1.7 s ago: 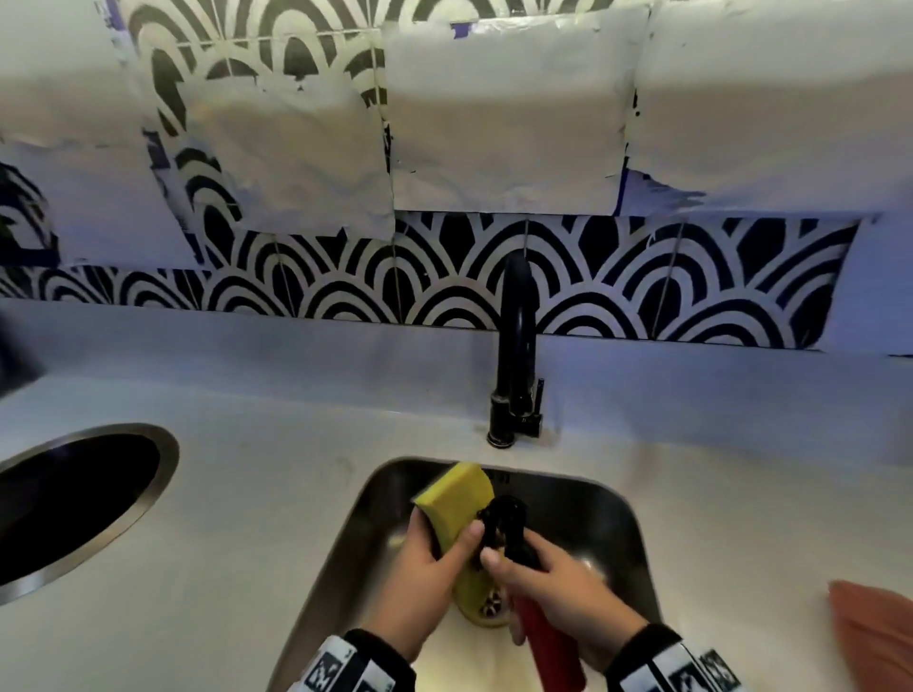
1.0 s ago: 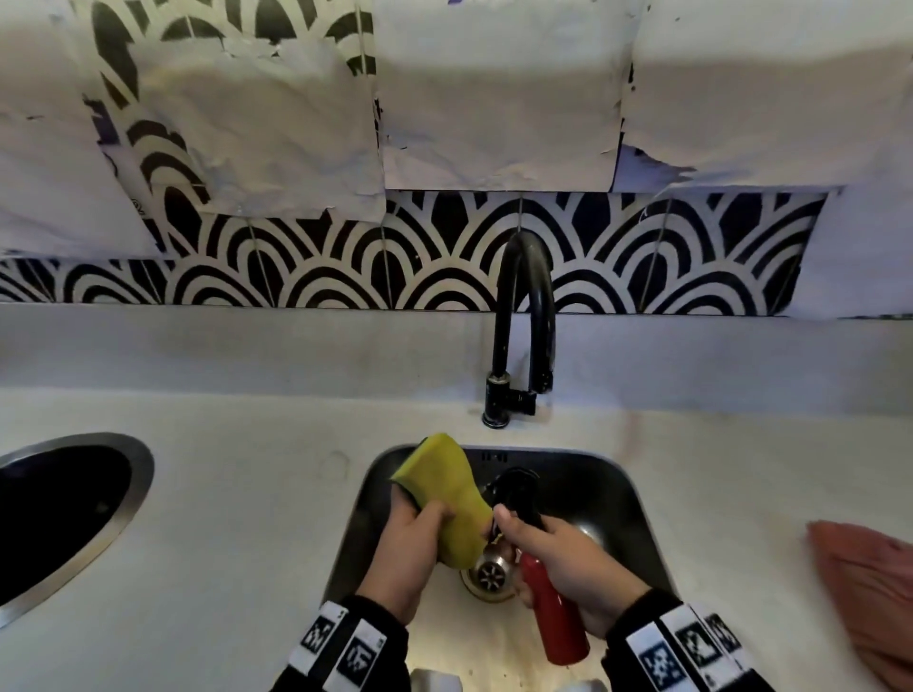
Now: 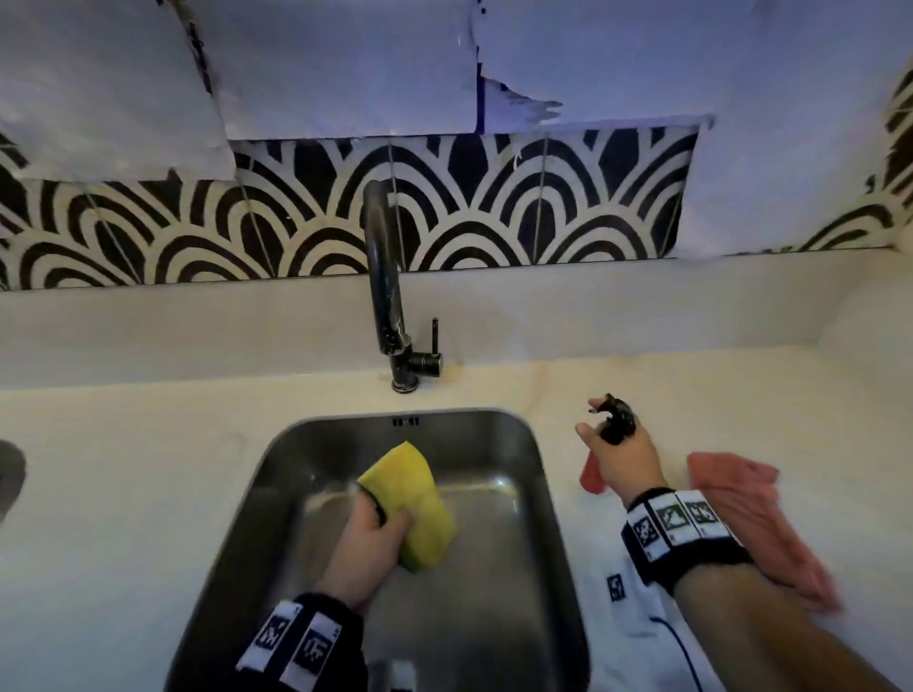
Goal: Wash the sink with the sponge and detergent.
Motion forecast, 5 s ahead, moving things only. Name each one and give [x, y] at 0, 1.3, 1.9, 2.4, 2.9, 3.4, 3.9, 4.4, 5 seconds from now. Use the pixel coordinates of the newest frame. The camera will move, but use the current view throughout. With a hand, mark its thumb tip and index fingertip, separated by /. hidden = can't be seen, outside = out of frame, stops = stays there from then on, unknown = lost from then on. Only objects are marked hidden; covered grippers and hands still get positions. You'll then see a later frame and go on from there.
yellow and green sponge: [409, 502] [354, 497] [333, 446] [270, 535] [303, 589] [346, 476] [321, 580] outside [312, 548]
red spray bottle with black trigger: [605, 448] [573, 463] stops
left hand: [421, 508]/[400, 476] [343, 500]/[335, 473] [268, 466]/[280, 446] [255, 474]/[272, 450] [276, 469]/[282, 443] [271, 469]/[278, 432] [277, 461]/[285, 448] [259, 479]/[268, 462] [257, 479]/[269, 458]
right hand: [581, 427]/[588, 408] [346, 509]/[369, 480] [327, 458]/[347, 447] [260, 532]/[263, 518] [288, 594]/[296, 577] [349, 493]/[355, 469] [275, 588]/[281, 586] outside [322, 541]/[320, 533]

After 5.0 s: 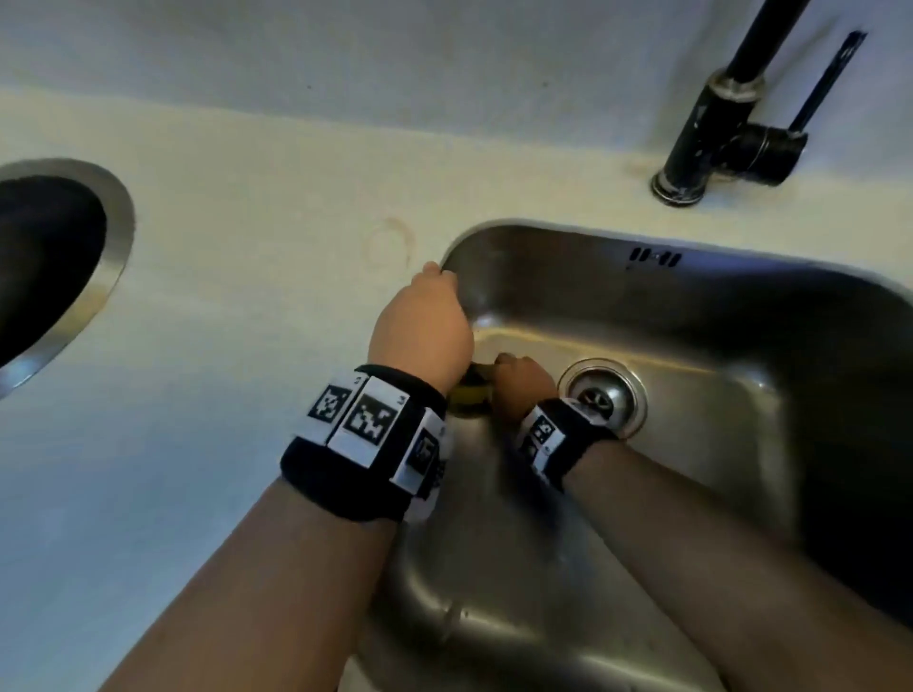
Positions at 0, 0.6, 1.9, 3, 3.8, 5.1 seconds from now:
yellow and green sponge: [471, 390] hidden [526, 644] [531, 600] [669, 367] [700, 528]
left hand: [436, 306]/[448, 273] [445, 302]/[450, 273] [525, 281]/[558, 209] [589, 304]/[642, 217] [658, 297]/[705, 225] [699, 391]/[760, 333]
right hand: [486, 386]/[480, 372] [559, 564]/[560, 555] [560, 625]/[569, 627] [568, 584]/[569, 580] [701, 370]/[688, 368] [741, 542]/[720, 519]

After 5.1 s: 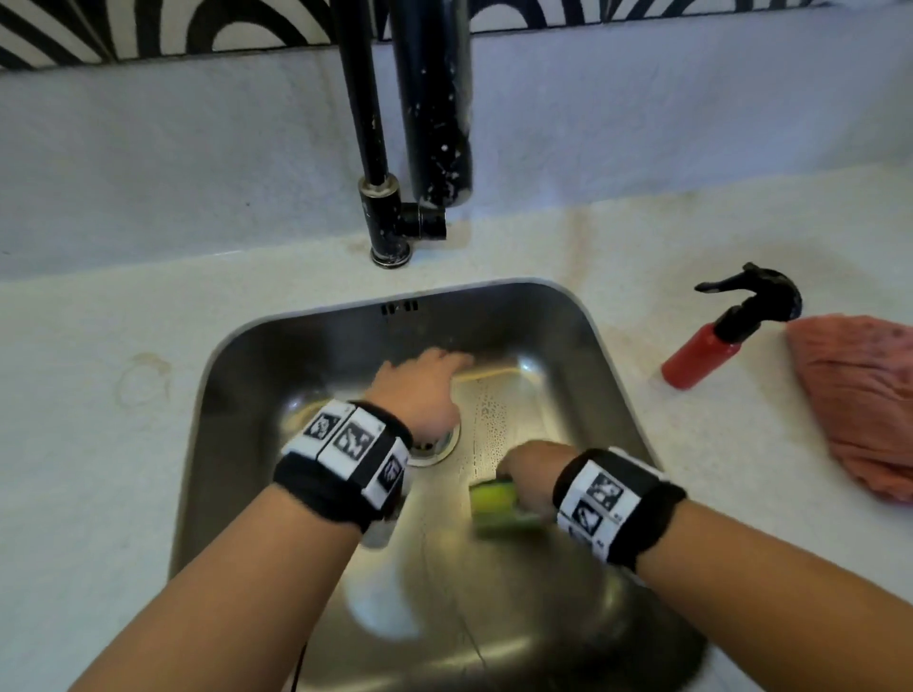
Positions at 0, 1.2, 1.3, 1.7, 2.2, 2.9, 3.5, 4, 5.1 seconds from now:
yellow and green sponge: [499, 505] [551, 408] [554, 428] [605, 585] [541, 451] [591, 640] [520, 450] [540, 650] [517, 328]
left hand: [446, 406]/[475, 345] [557, 431]/[550, 410] [564, 453]/[556, 440] [601, 606]/[596, 585] [522, 457]/[545, 433] [575, 643]/[603, 636] [486, 468]/[527, 429] [514, 672]/[553, 649] [335, 357]/[336, 303]
right hand: [523, 502]/[514, 490] [595, 405]/[570, 385] [596, 405]/[565, 382] [612, 416]/[572, 381] [655, 443]/[604, 411] [661, 441]/[620, 431] [650, 444]/[616, 432] [651, 457]/[616, 448] [507, 339]/[541, 343]

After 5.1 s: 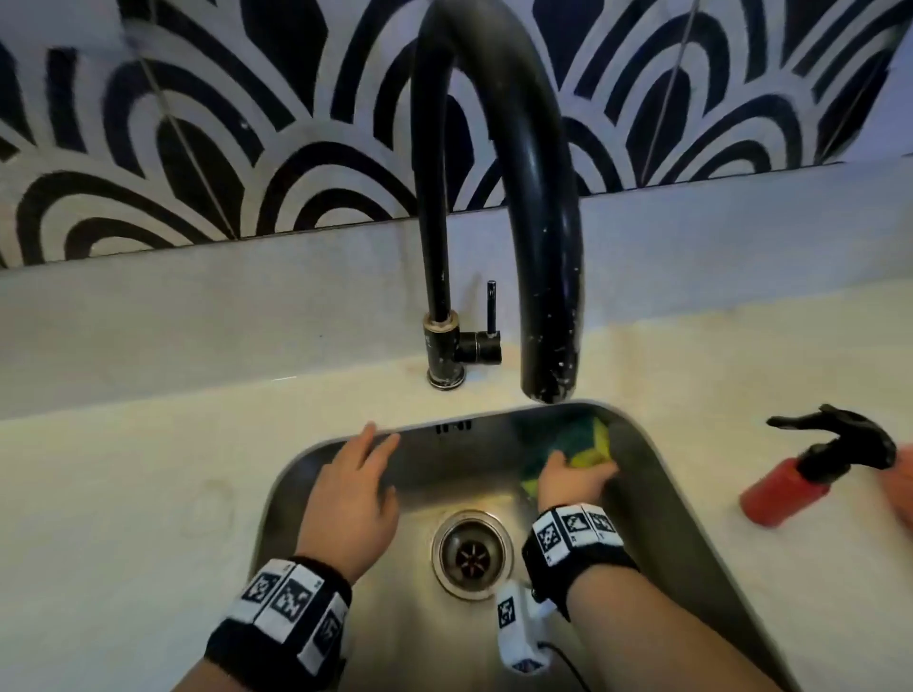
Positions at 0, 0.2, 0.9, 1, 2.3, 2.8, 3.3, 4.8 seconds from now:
yellow and green sponge: [571, 448] [536, 429] [518, 474] [516, 481] [557, 374] [524, 20] [434, 12] [448, 334]
left hand: [394, 485]/[396, 429] [380, 481]/[386, 415] [386, 476]/[391, 409] [382, 476]/[391, 408] [467, 393]/[498, 379] [537, 366]/[523, 306] [536, 361]/[529, 301] [452, 619]/[447, 576]
right hand: [561, 460]/[597, 463] [512, 443]/[540, 429] unknown

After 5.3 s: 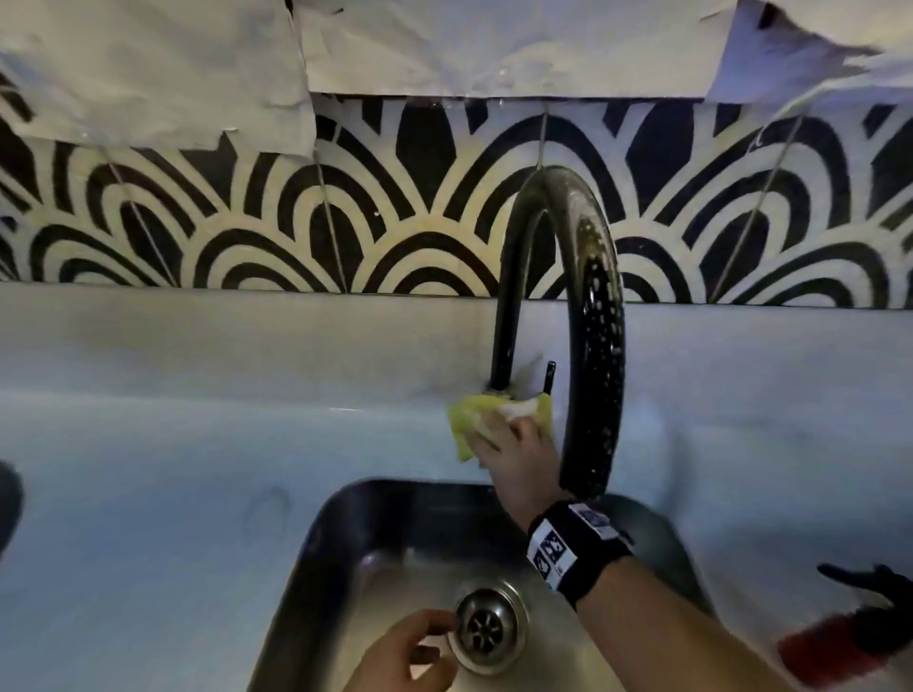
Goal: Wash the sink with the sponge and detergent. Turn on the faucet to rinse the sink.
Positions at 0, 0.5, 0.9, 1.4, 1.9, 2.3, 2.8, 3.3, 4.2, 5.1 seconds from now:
yellow and green sponge: [500, 440] [496, 466] [514, 580] outside outside outside [858, 636] [887, 663] outside outside

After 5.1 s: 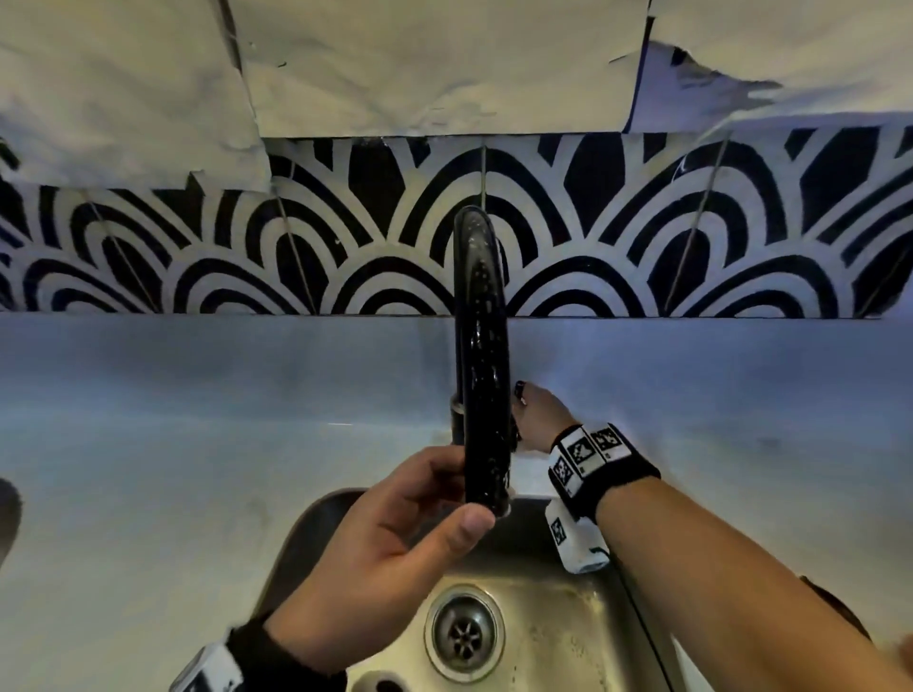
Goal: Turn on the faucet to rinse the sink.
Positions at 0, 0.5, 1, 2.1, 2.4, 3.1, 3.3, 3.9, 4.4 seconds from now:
left hand: [487, 525]/[493, 473] [482, 517]/[492, 464] [478, 517]/[493, 465] [429, 572]/[440, 572] [426, 582]/[461, 595] [485, 594]/[519, 618] [490, 594]/[512, 616] [556, 558]/[582, 574] [439, 599]/[479, 610]
right hand: [506, 393]/[503, 401] [505, 389]/[503, 407] [505, 394]/[505, 406] [481, 548]/[480, 555] [471, 586]/[452, 631] [588, 660]/[568, 686] [593, 664]/[571, 685] [615, 691]/[597, 675] [556, 666]/[538, 680]

